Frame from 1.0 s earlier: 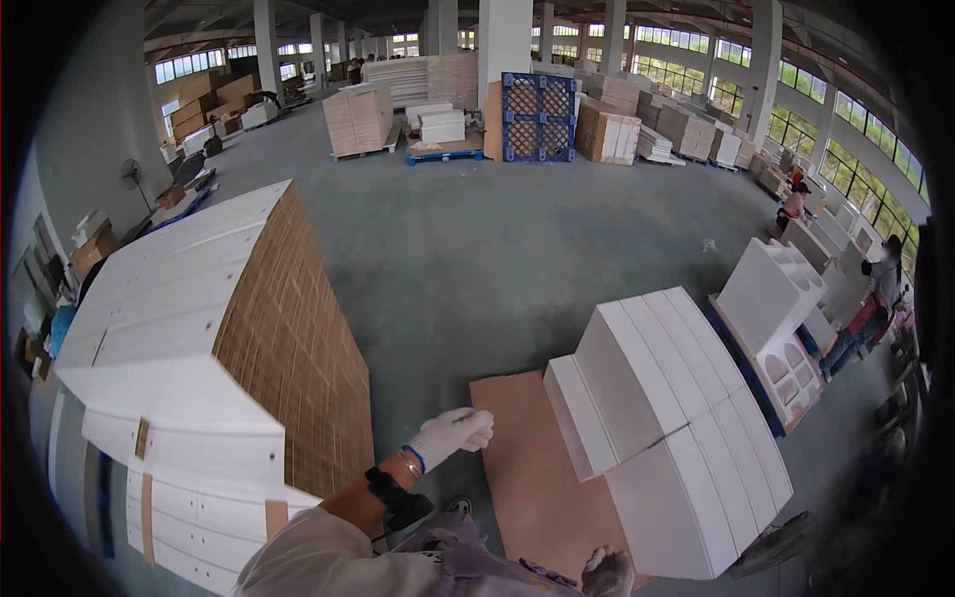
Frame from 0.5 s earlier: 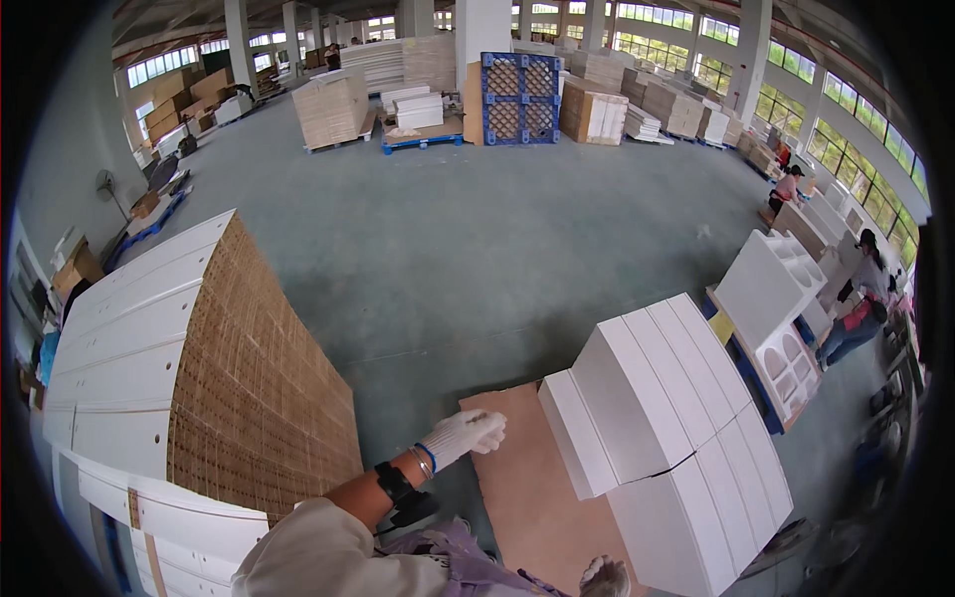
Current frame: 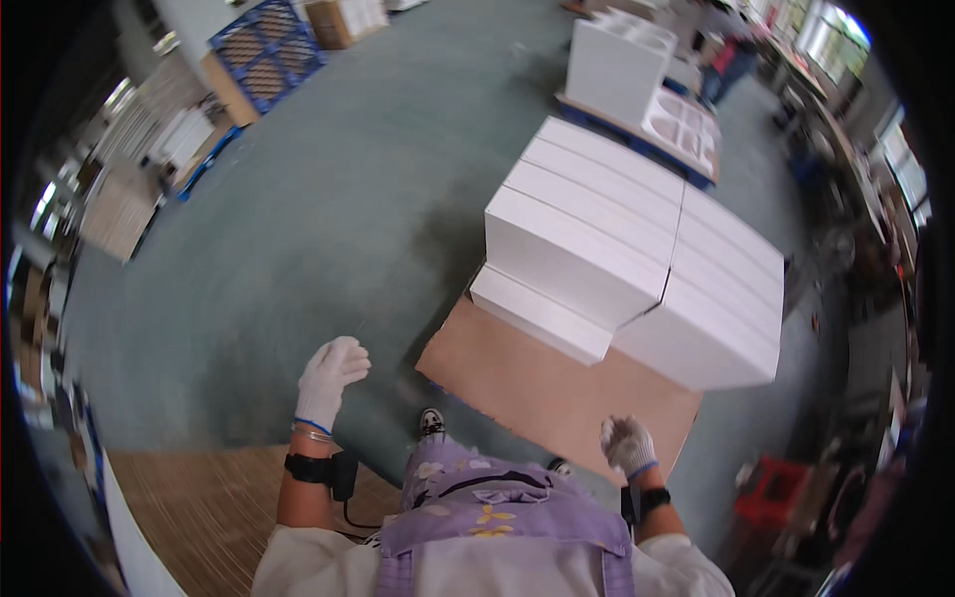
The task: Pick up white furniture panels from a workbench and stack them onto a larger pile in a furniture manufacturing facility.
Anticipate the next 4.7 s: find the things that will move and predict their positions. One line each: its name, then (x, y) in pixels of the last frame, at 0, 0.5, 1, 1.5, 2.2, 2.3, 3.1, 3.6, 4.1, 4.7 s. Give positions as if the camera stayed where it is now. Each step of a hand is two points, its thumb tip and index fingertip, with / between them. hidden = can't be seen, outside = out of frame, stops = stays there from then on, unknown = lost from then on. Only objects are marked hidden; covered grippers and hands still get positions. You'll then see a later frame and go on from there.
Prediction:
bundle of long white panels: (539, 313) (539, 313) (539, 313) (543, 319) (518, 326) (517, 328) (469, 350) (518, 408) (664, 557) outside
left hand: (339, 339)/(352, 344) (364, 285)/(363, 303) (447, 295)/(439, 299) (477, 277)/(475, 280) (454, 264)/(454, 273) (455, 261)/(453, 271) (422, 259)/(425, 272) (495, 247)/(486, 258) (723, 416)/(703, 415) (812, 509)/(799, 511)
right hand: (633, 414)/(614, 419) (584, 442)/(566, 442) (596, 395)/(588, 397) (611, 356)/(606, 365) (579, 369)/(568, 384) (584, 365)/(575, 378) (526, 419)/(517, 419) (574, 480)/(558, 463) outside outside

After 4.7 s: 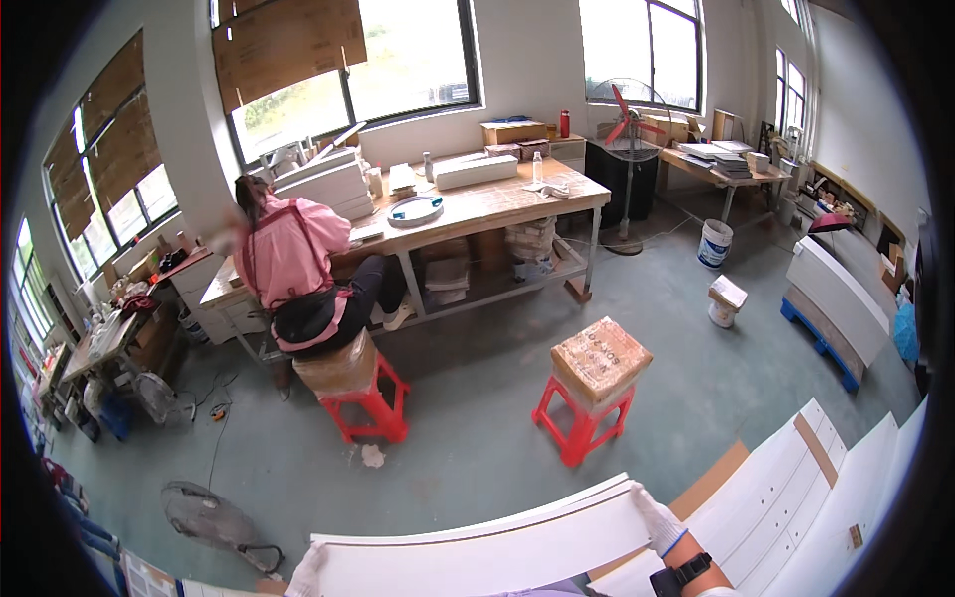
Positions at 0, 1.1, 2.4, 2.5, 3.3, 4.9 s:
bundle of long white panels: (480, 551) (469, 206) (468, 159) (468, 160) (468, 160) hidden
left hand: (316, 541)/(333, 538) (397, 219)/(405, 224) (429, 155)/(427, 162) (429, 155)/(427, 162) (433, 156)/(430, 169) (477, 287)/(477, 306)
right hand: (638, 483)/(618, 494) (545, 196)/(539, 207) (516, 144)/(514, 152) (517, 144)/(515, 152) (521, 142)/(520, 155) (410, 262)/(422, 270)

